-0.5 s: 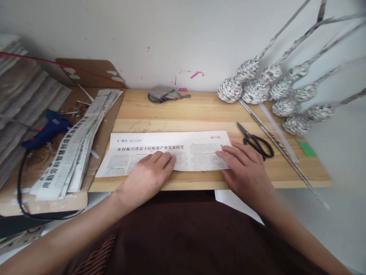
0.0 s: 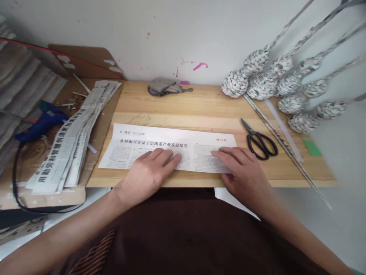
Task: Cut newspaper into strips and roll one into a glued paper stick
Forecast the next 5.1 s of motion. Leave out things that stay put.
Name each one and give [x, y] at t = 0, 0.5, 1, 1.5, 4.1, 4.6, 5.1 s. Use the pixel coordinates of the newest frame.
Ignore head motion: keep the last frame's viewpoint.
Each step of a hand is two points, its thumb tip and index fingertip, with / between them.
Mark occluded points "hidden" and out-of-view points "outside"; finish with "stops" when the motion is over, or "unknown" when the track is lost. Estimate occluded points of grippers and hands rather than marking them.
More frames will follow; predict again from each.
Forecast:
newspaper strip with headline: [170, 149] [169, 150] [172, 146] [177, 144] [177, 142] [176, 145] [174, 145]
left hand: [167, 165]/[178, 158] [169, 165]/[180, 157] [158, 153]/[157, 154] [148, 144]/[138, 137] [136, 140]/[126, 144] [135, 147]/[134, 142] [154, 153]/[151, 152]
right hand: [227, 168]/[213, 155] [227, 168]/[212, 156] [214, 159]/[215, 164] [218, 154]/[223, 157] [203, 154]/[216, 151] [187, 157]/[198, 156] [171, 156]/[176, 157]

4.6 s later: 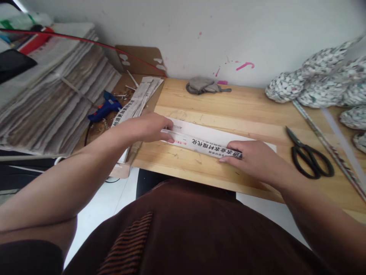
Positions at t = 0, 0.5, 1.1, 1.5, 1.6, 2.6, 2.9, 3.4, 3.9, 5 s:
left hand: [173, 139]/[169, 135] [188, 148]/[184, 147] [181, 146]/[175, 139] [178, 144]/[174, 135] [178, 144]/[175, 135] [169, 139]/[168, 132] [165, 139]/[166, 131] [160, 138]/[161, 130] [160, 137]/[159, 130] [160, 135]/[156, 127]
right hand: [221, 158]/[231, 158] [204, 153]/[208, 155] [203, 152]/[213, 152] stops

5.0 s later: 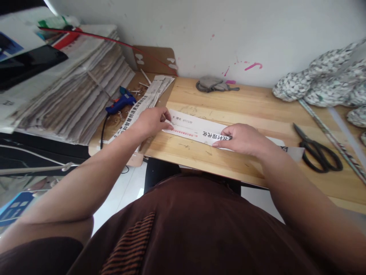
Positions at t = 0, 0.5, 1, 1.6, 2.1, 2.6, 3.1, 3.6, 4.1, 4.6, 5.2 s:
left hand: [172, 128]/[168, 121] [169, 126]/[164, 112] [170, 131]/[177, 132] [182, 152]/[187, 138] [200, 170]/[200, 140] [203, 184]/[209, 144] [195, 172]/[187, 138] [185, 159]/[172, 131] [184, 153]/[163, 126] [212, 174]/[207, 144] [214, 181]/[224, 146]
right hand: [213, 144]/[224, 145] [213, 144]/[225, 145] [214, 145]/[224, 145] [214, 145]/[225, 144] [214, 145]/[225, 145] [215, 145]/[225, 145] [214, 145]/[222, 144] [213, 145]/[221, 144] [214, 145]/[224, 144] [214, 145]/[226, 145] [227, 147]/[238, 149]

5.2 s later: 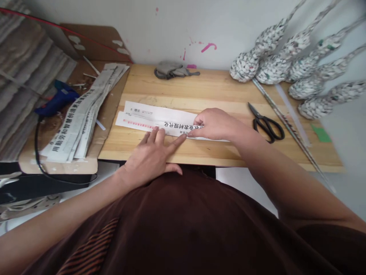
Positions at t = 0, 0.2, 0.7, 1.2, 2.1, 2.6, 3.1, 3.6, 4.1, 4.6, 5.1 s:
left hand: [180, 170]/[185, 134] [180, 170]/[186, 134] [183, 172]/[182, 132] [187, 170]/[188, 136] [210, 177]/[208, 139] [213, 179]/[223, 140] [211, 181]/[227, 141] [206, 173]/[218, 139] [180, 171]/[176, 129] [173, 174]/[171, 129] [173, 173]/[170, 129]
right hand: [189, 135]/[200, 134] [190, 133]/[203, 133] [208, 135]/[218, 136] [209, 137]/[218, 135] [224, 138]/[228, 134] [234, 131]/[233, 128] [246, 135]/[244, 127] [206, 169]/[226, 139] [214, 164]/[234, 139] [197, 163]/[207, 135] [184, 166]/[192, 134]

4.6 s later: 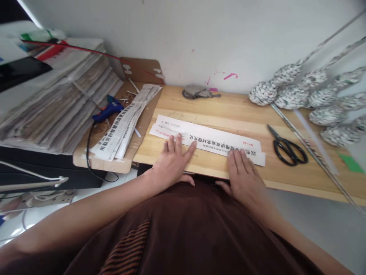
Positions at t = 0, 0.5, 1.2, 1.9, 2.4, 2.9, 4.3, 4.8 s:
left hand: [192, 184]/[194, 142] [192, 183]/[194, 142] [190, 182]/[192, 142] [171, 153]/[161, 133] [224, 152]/[222, 139] [233, 160]/[234, 147] [221, 153]/[212, 146] [196, 145]/[185, 142]
right hand: [216, 176]/[228, 151] [203, 178]/[213, 148] [213, 177]/[223, 149] [233, 172]/[246, 151] [243, 161]/[244, 149] [229, 166]/[243, 146] [224, 165]/[240, 143] [225, 164]/[240, 144]

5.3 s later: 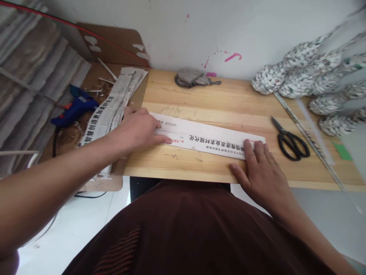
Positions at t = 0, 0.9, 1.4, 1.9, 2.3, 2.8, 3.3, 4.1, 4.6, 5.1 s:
left hand: [172, 140]/[158, 134] [159, 135]/[145, 133] [153, 132]/[151, 128] [179, 162]/[182, 138] [188, 176]/[192, 142] [170, 158]/[169, 131] [171, 153]/[160, 127] [203, 171]/[205, 158] [208, 170]/[210, 161] [218, 128]/[214, 122]
right hand: [232, 164]/[247, 140] [230, 159]/[249, 139] [231, 166]/[242, 141] [226, 174]/[240, 144] [196, 191]/[205, 144] [234, 181]/[250, 149] [253, 177]/[262, 156] [244, 158]/[254, 136] [242, 159]/[249, 155] [235, 163]/[235, 155]

